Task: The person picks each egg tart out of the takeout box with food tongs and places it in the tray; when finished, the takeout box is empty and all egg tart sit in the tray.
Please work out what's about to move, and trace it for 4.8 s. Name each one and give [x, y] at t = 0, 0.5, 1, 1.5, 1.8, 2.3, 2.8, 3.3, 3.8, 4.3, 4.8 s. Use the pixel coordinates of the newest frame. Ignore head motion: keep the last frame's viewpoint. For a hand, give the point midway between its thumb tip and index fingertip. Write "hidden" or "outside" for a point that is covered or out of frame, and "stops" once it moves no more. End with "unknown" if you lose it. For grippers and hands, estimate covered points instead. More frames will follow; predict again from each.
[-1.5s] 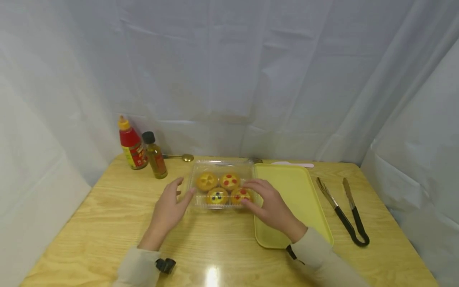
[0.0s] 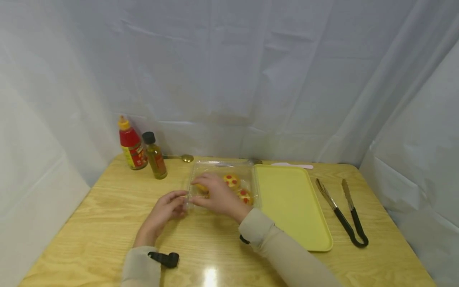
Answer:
right hand: [186, 190] [184, 194] [184, 197] [184, 197] [185, 194] [194, 192] [212, 190] [226, 191] [234, 191] [237, 190] [240, 187]

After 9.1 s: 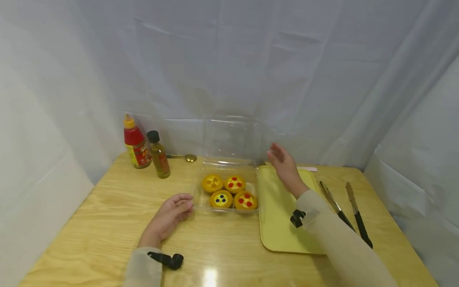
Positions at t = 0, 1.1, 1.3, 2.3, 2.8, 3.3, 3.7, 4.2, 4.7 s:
metal food tongs with black handles: [349, 214] [349, 214] [349, 214] [349, 215] [349, 214] [353, 209] [343, 200] [327, 191] [305, 186]
right hand: [264, 148] [303, 186] [318, 188] [338, 203] [337, 204] [341, 200] [328, 192] [313, 183] [291, 180]

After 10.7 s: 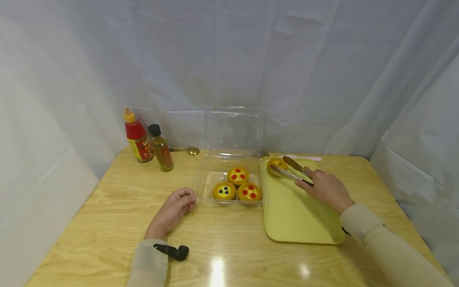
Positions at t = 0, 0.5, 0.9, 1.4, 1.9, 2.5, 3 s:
metal food tongs with black handles: [306, 179] [308, 178] [302, 178] [287, 181] [274, 180] [270, 180] [264, 180]
right hand: [291, 176] [293, 175] [288, 173] [271, 177] [260, 179] [257, 180] [253, 183]

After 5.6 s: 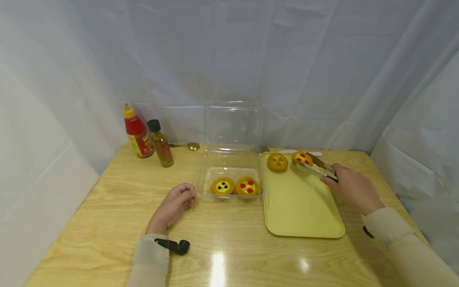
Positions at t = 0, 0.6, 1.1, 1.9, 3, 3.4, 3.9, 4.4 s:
metal food tongs with black handles: [331, 175] [329, 176] [332, 176] [316, 177] [276, 181] [268, 181] [261, 181] [257, 181]
right hand: [317, 176] [313, 173] [317, 173] [301, 175] [261, 178] [254, 181] [250, 182] [246, 182]

